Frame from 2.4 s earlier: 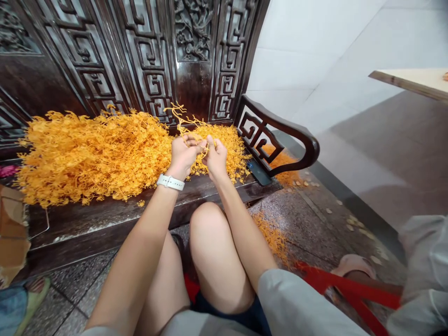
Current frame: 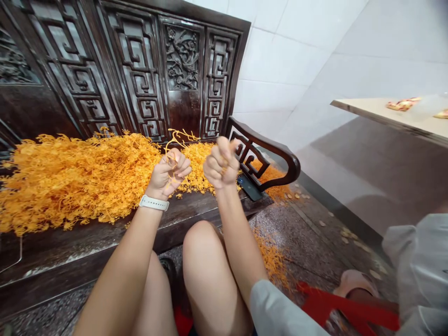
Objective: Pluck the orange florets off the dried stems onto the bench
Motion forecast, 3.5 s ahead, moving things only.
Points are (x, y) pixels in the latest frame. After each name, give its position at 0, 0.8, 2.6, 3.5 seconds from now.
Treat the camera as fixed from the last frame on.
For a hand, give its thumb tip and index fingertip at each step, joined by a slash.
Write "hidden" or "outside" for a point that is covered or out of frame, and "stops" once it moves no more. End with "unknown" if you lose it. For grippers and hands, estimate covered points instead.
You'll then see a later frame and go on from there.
left hand: (184, 157)/(175, 163) (166, 164)/(162, 171) (150, 188)/(149, 175) (165, 178)/(154, 156)
right hand: (236, 139)/(222, 159) (199, 135)/(179, 141) (235, 231)/(231, 232) unknown

